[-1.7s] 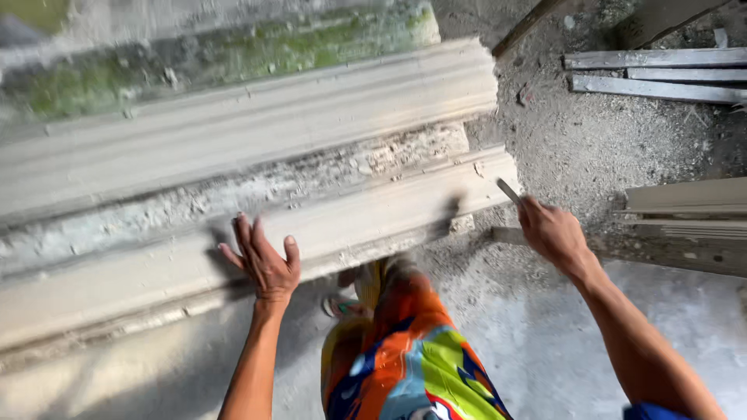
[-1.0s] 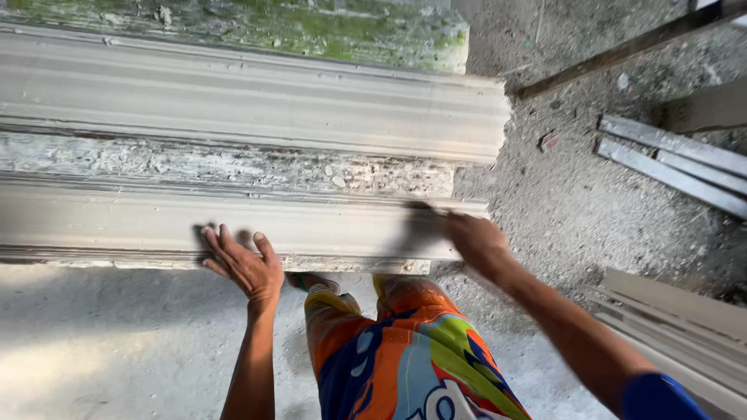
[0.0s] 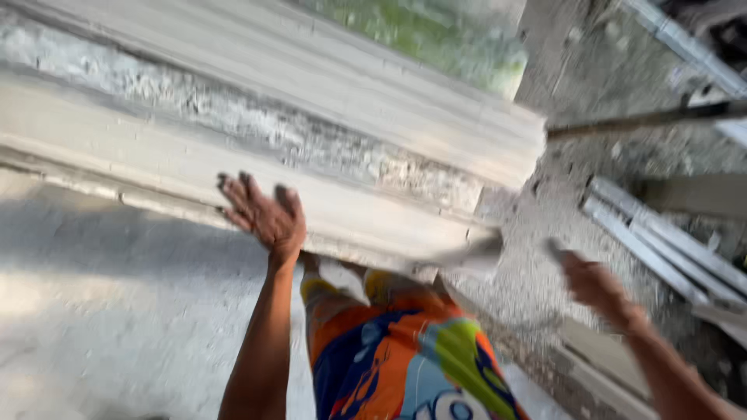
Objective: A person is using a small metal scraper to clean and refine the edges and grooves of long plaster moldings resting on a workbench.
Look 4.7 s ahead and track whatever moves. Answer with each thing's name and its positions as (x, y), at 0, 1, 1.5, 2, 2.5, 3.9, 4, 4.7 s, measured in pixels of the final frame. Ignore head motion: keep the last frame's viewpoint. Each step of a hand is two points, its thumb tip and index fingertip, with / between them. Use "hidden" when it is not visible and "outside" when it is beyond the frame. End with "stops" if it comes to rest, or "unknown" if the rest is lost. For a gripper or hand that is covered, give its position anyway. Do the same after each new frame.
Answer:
small metal scraper: (563, 259) (549, 255) (565, 288) (471, 226) (501, 231) (549, 241) (553, 242) (256, 166)
left hand: (299, 194)/(254, 180) (290, 202)/(251, 189) (295, 204)/(252, 191) (294, 204)/(252, 191) (286, 203)/(242, 194) (253, 201)/(195, 206) (248, 203)/(191, 208) (197, 186)/(164, 207)
right hand: (548, 278)/(557, 278) (553, 277)/(551, 248) (557, 278)/(555, 284) (483, 240)/(489, 246) (504, 257)/(503, 243) (591, 282)/(598, 311) (558, 262)/(556, 267) (258, 186)/(268, 180)

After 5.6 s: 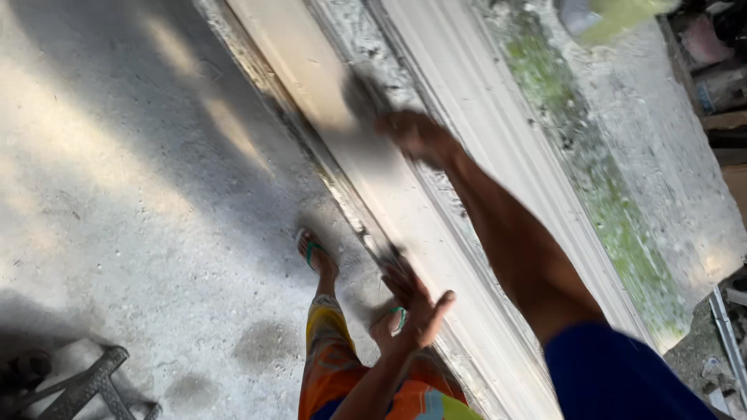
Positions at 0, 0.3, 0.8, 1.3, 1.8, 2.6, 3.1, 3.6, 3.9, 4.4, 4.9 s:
small metal scraper: (383, 119) (410, 154) (321, 14) (380, 114) outside outside outside outside outside outside outside
left hand: (456, 295)/(403, 262) (369, 190)/(312, 171) (331, 92)/(279, 96) outside outside outside outside outside outside outside outside
right hand: (380, 125)/(383, 130) (410, 165)/(422, 184) (313, 8)/(339, 40) (375, 126)/(379, 106) outside outside outside outside outside outside outside

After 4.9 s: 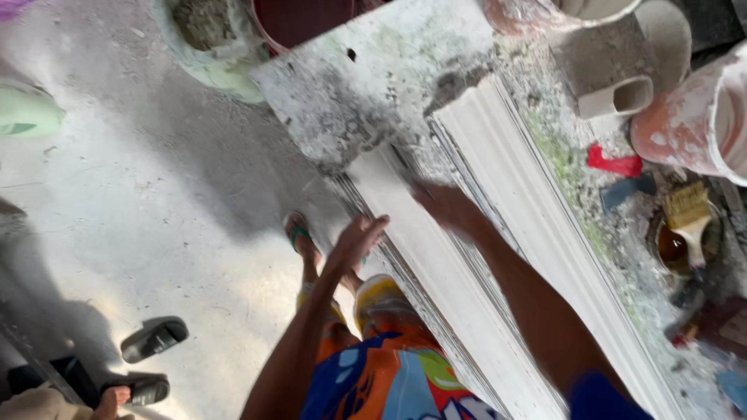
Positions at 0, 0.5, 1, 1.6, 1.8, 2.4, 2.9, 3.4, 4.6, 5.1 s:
small metal scraper: (418, 189) (422, 193) (505, 310) (427, 196) (453, 229) (427, 179) (445, 219) (369, 121) (266, 73) (383, 185)
left hand: (390, 225)/(375, 234) (392, 223)/(377, 230) (383, 234)/(371, 254) (390, 146)/(393, 142) (395, 150)/(400, 149) (393, 149)/(397, 146) (387, 146)/(393, 143) (279, 50)/(278, 47) (273, 57)/(289, 82) (175, 16)/(163, 41)
right hand: (414, 194)/(416, 194) (410, 198)/(415, 201) (508, 320)/(501, 323) (427, 208)/(430, 210) (456, 231)/(453, 244) (417, 208)/(419, 198) (440, 232)/(437, 237) (382, 125)/(369, 131) (274, 77)/(268, 99) (377, 186)/(367, 186)

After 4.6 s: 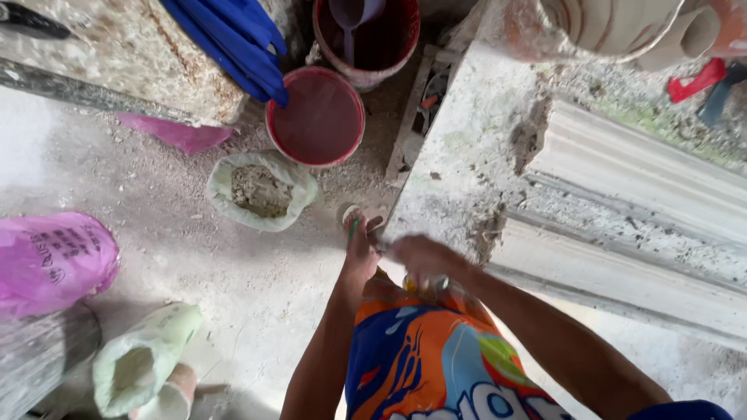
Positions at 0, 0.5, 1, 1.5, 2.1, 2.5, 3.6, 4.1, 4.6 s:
small metal scraper: (388, 249) (535, 269) (621, 268) (620, 277) (531, 267) (528, 235) (685, 272) outside outside
left hand: (365, 220)/(382, 223) (281, 246)/(281, 264) (371, 203)/(349, 181) (361, 205)/(341, 187) (392, 185)/(375, 167) (406, 195)/(392, 176) unknown
right hand: (398, 250)/(402, 265) (536, 277)/(519, 275) (630, 261)/(615, 261) (629, 269)/(617, 271) (554, 253)/(535, 251) (555, 237)/(546, 240) (697, 277)/(677, 277) outside outside

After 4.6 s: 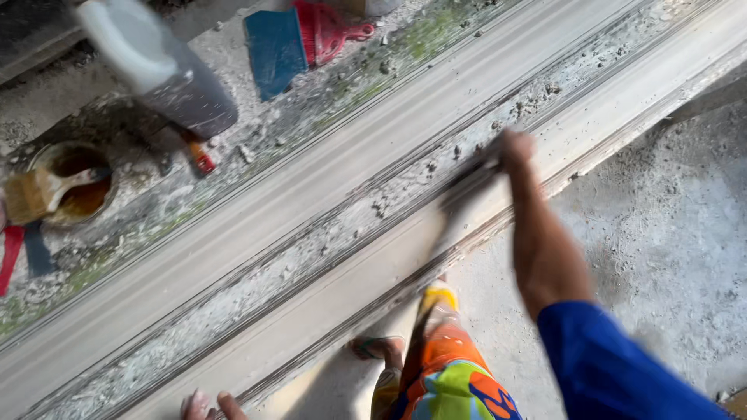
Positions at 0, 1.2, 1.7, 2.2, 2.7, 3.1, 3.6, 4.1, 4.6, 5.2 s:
small metal scraper: (504, 152) (565, 114) (632, 60) (667, 35) outside (731, 2) (717, 18) (712, 35) (680, 48) outside
right hand: (500, 147)/(501, 150) (576, 95)/(571, 104) (642, 52)/(628, 64) (680, 23)/(673, 39) outside outside outside (725, 13)/(713, 25) (676, 67)/(672, 66) outside

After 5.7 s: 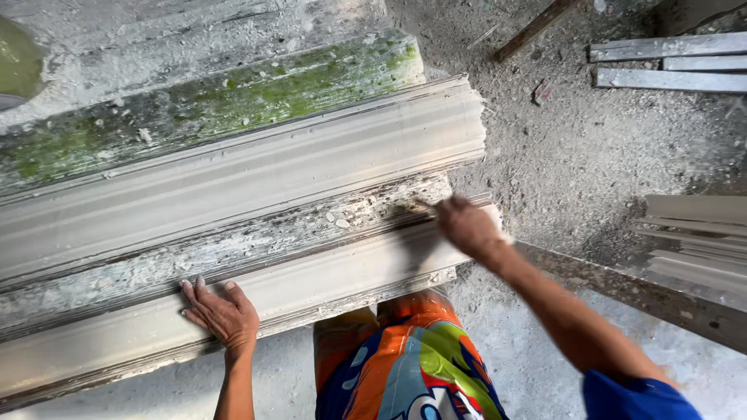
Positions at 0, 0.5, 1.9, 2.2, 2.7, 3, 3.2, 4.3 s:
small metal scraper: (432, 210) (437, 210) (251, 331) (293, 319) (309, 323) (304, 322) (171, 363) outside
left hand: (226, 291)/(201, 286) (234, 293)/(202, 292) outside outside outside outside outside outside
right hand: (449, 220)/(445, 212) (446, 219)/(451, 224) (274, 352)/(279, 351) (312, 341)/(323, 338) (317, 339)/(326, 322) (313, 334)/(317, 318) (191, 371)/(163, 363) outside

